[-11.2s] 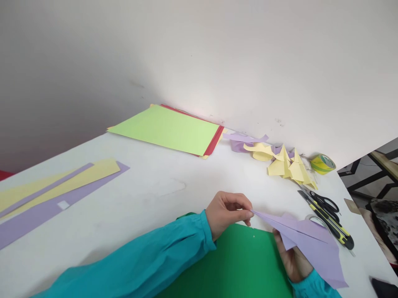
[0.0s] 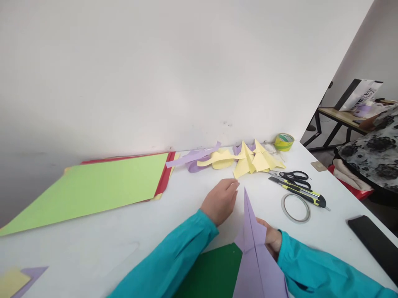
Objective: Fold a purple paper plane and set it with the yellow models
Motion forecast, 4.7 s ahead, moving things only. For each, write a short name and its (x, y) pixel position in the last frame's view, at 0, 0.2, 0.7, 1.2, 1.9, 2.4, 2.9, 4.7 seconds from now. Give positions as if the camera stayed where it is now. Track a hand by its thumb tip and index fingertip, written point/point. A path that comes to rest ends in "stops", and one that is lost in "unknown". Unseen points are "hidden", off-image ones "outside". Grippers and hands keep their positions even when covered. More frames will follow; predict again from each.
purple paper plane: (256, 258) (259, 250) (256, 243) (260, 241) (257, 238) (260, 248) (258, 255) (262, 236)
pile of purple and yellow paper strips: (208, 159) (208, 159) (194, 161) (198, 162) stops
left hand: (237, 192)/(243, 186) (249, 179)/(248, 164) (233, 172)/(230, 164) (258, 175)/(250, 161) (262, 176)/(252, 162) (237, 202)/(241, 201) (252, 271)/(246, 271) (244, 256)/(237, 291)
right hand: (250, 241)/(241, 224) (253, 235)/(245, 219) (252, 228)/(243, 211) (255, 222)/(246, 210) (254, 222)/(243, 204) (255, 224)/(246, 209) unknown

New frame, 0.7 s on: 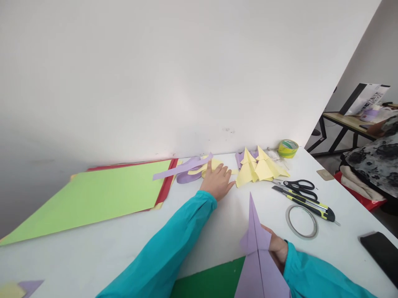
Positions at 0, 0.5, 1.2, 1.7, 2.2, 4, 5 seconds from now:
purple paper plane: (259, 263) (263, 261) (260, 258) (263, 269) (262, 279) (265, 255) (227, 230)
left hand: (235, 180)/(233, 172) (261, 184)/(253, 169) (265, 185)/(255, 169) (239, 215)/(243, 213) outside (246, 280)/outside (204, 254)/(203, 277)
right hand: (254, 246)/(245, 225) (258, 239)/(248, 224) stops

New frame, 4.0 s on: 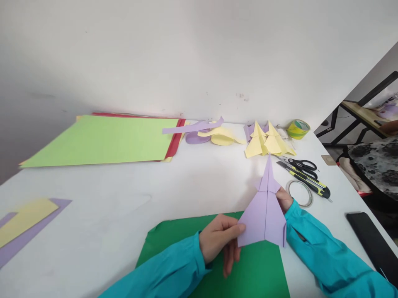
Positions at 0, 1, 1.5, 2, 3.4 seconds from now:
purple paper plane: (266, 211) (244, 181) (246, 180) (234, 173) (221, 182)
left hand: (249, 224)/(239, 250) (223, 195)/(219, 213) (226, 204)/(230, 230) (202, 193)/(223, 223) (229, 210)/(235, 196)

